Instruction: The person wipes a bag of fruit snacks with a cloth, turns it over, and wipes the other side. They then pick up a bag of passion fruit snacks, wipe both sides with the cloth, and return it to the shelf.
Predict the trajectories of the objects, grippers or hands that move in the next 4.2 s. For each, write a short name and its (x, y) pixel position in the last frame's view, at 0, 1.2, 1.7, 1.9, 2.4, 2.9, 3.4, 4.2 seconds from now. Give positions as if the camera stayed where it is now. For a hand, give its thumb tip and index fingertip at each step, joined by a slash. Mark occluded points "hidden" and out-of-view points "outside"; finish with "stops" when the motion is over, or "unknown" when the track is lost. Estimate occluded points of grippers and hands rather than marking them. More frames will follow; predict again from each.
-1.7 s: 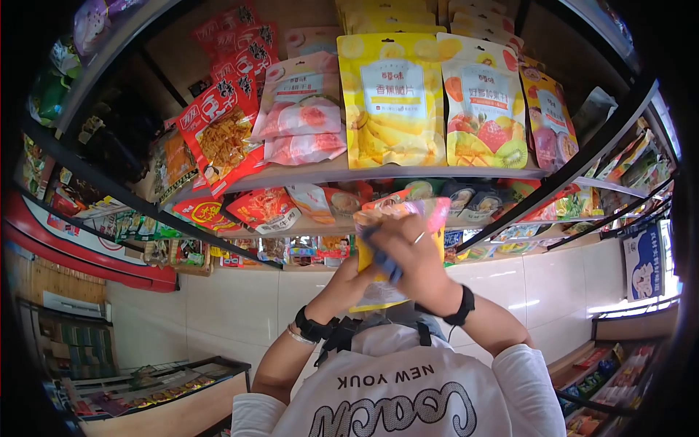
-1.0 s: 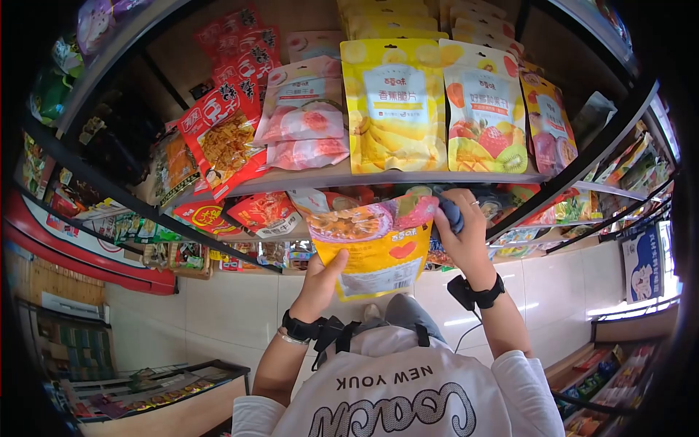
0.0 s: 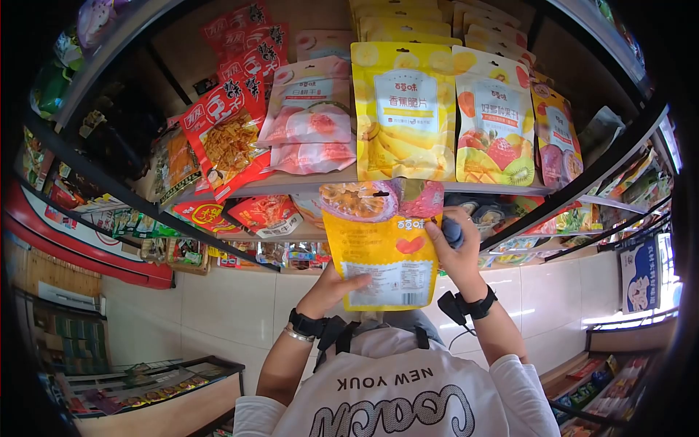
yellow passion fruit snack bag: (384, 245) (368, 241) (363, 214) (352, 203) (359, 193) (367, 203) (366, 223) (384, 229)
blue-gray cloth: (451, 232) (405, 249) (396, 284) (399, 287) (382, 287) (374, 294) (394, 264) (398, 271)
left hand: (369, 279)/(371, 252) (365, 278)/(367, 253) (360, 258)/(358, 233) (352, 252)/(350, 228) (364, 250)/(360, 226) (371, 256)/(369, 236) (368, 261)/(369, 243) (377, 270)/(382, 253)
right hand: (427, 227)/(438, 217) (399, 259)/(402, 233) (400, 293)/(390, 275) (406, 293)/(395, 278) (387, 295)/(379, 282) (383, 300)/(371, 288) (397, 268)/(391, 253) (395, 274)/(392, 256)

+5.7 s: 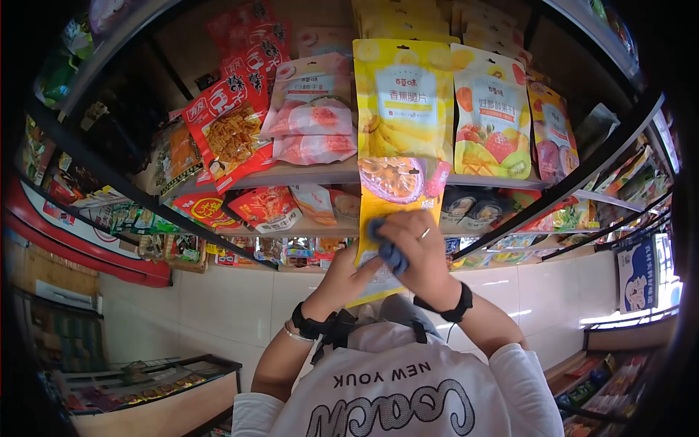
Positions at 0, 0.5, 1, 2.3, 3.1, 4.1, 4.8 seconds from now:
yellow passion fruit snack bag: (398, 222) (392, 208) (373, 201) (393, 220) (431, 222) (458, 236) (474, 221)
blue-gray cloth: (387, 246) (368, 282) (364, 294) (393, 281) (436, 261) (513, 271) (537, 245)
left hand: (383, 264)/(382, 241) (348, 232)/(374, 228) (332, 223)/(360, 212) (344, 233)/(369, 228) (416, 270)/(428, 252) (424, 270)/(424, 262) (456, 246)/(471, 244)
right hand: (390, 256)/(382, 231) (376, 293)/(362, 276) (374, 304)/(357, 292) (393, 283)/(391, 265) (410, 278)/(438, 243) (495, 266)/(502, 252) (526, 241)/(547, 229)

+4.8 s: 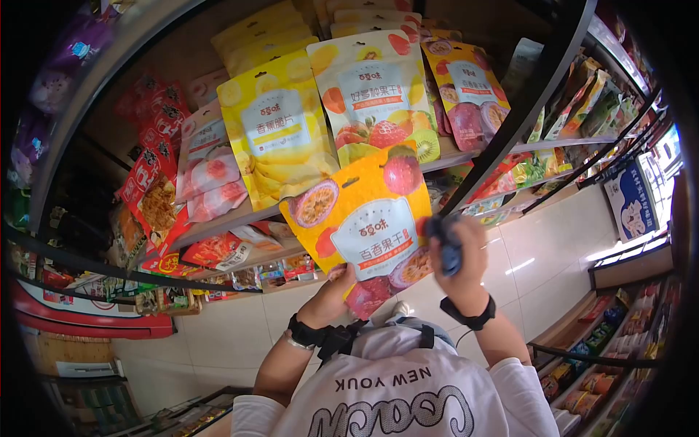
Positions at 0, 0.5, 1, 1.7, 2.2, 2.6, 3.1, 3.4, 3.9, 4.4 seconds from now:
yellow passion fruit snack bag: (369, 229) (385, 221) (394, 230) (420, 202) (433, 224) (417, 194) (458, 181) (451, 172) (439, 83) (481, 68)
blue-gray cloth: (446, 243) (385, 279) (422, 257) (435, 281) (500, 235) (507, 212) (505, 214) (499, 210) (542, 143) (533, 113)
left hand: (350, 263)/(375, 253) (365, 257)/(389, 247) (377, 261)/(404, 256) (394, 236)/(425, 226) (399, 251)/(420, 238) (382, 216)/(402, 206) (419, 192)/(429, 183) (410, 180)/(421, 174) (408, 85)/(421, 88) (464, 63)/(470, 68)
right hand: (434, 238)/(452, 223) (392, 290)/(383, 267) (416, 268)/(419, 240) (436, 293)/(434, 278) (493, 236)/(501, 224) (495, 208)/(506, 196) (485, 208)/(490, 195) (487, 199)/(491, 191) (541, 130)/(544, 129) (521, 105)/(522, 88)

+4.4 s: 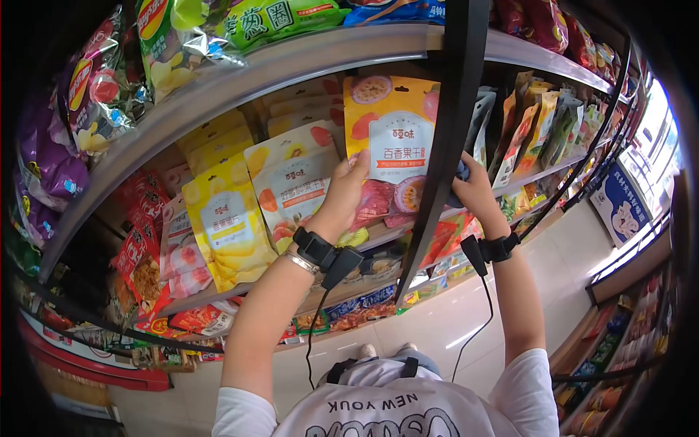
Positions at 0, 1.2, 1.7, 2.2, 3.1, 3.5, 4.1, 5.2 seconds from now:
yellow passion fruit snack bag: (398, 144) (413, 154) (413, 155) (401, 150) (393, 163) (387, 164) stops
blue-gray cloth: (461, 175) (470, 192) (464, 188) (460, 176) (453, 188) (445, 229) (401, 267) (401, 300)
yellow passion fruit snack bag: hidden hidden hidden (359, 92) (298, 130) (278, 161) (336, 270) (386, 277)
left hand: (367, 151)/(381, 150) (379, 157)/(386, 154) (383, 148)/(385, 145) (347, 121)/(349, 116) (266, 142)/(262, 137) (231, 179)/(229, 169) (296, 289)/(296, 270) (379, 318)/(374, 290)
right hand: (445, 170)/(447, 151) (463, 175)/(470, 178) (457, 172)/(463, 169) (450, 167)/(457, 161) (448, 191)/(449, 167) (431, 224)/(437, 209) (379, 285)/(373, 271) (414, 314)/(393, 294)

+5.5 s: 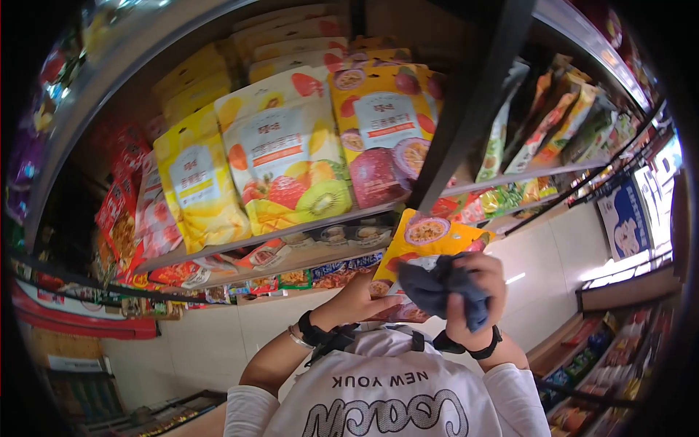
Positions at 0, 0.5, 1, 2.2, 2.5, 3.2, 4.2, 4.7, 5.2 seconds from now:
blue-gray cloth: (446, 288) (456, 275) (432, 280) (507, 262) (493, 283) (525, 273) (450, 315) (472, 294) (477, 276)
yellow passion fruit snack bag: (421, 262) (450, 277) (456, 268) (440, 254) (444, 246) (452, 255) (451, 246) (464, 248) (474, 259)
left hand: (402, 301)/(406, 275) (420, 309)/(432, 288) (417, 301)/(432, 278) (409, 287)/(420, 250) (417, 280)/(422, 236) (423, 297)/(434, 275) (436, 292)/(440, 276) (441, 287)/(449, 276) (455, 293)/(461, 285)
right hand: (441, 297)/(459, 274) (452, 285)/(456, 261) (431, 288)/(434, 257) (498, 261)/(511, 243) (460, 286)/(478, 257) (508, 267)/(527, 259) (453, 323)/(453, 308) (465, 307)/(467, 288) (470, 286)/(478, 263)

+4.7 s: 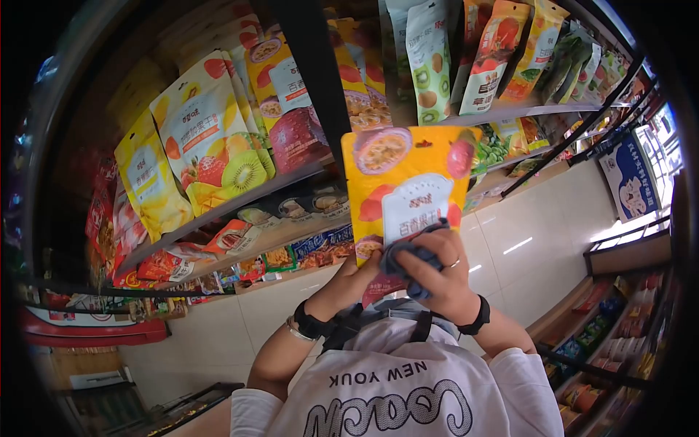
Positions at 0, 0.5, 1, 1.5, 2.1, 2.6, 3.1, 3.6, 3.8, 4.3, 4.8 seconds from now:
blue-gray cloth: (413, 262) (416, 237) (404, 258) (386, 282) (394, 293) (435, 240) (395, 281) (400, 248) (383, 275) (385, 265) (395, 246)
yellow passion fruit snack bag: (407, 205) (420, 218) (418, 214) (408, 211) (394, 201) (381, 209) (381, 208) (384, 211) (391, 213) (396, 215) (400, 217)
left hand: (379, 254)/(394, 242) (396, 260)/(409, 251) (390, 251)/(405, 248) (364, 238)/(396, 233) (345, 232)/(382, 221) (333, 240)/(369, 227) (331, 241)/(372, 228) (334, 243)/(367, 233) (340, 245)/(369, 249) (349, 243)/(378, 245) (361, 251)/(385, 247)
right hand: (409, 278)/(399, 254) (411, 252)/(409, 221) (408, 272)/(398, 244) (389, 300)/(377, 282) (402, 296)/(396, 282) (427, 250)/(433, 227) (396, 284)/(392, 265) (394, 271)/(390, 246) (389, 284)/(377, 263) (387, 276)/(380, 258) (397, 256)/(391, 234)

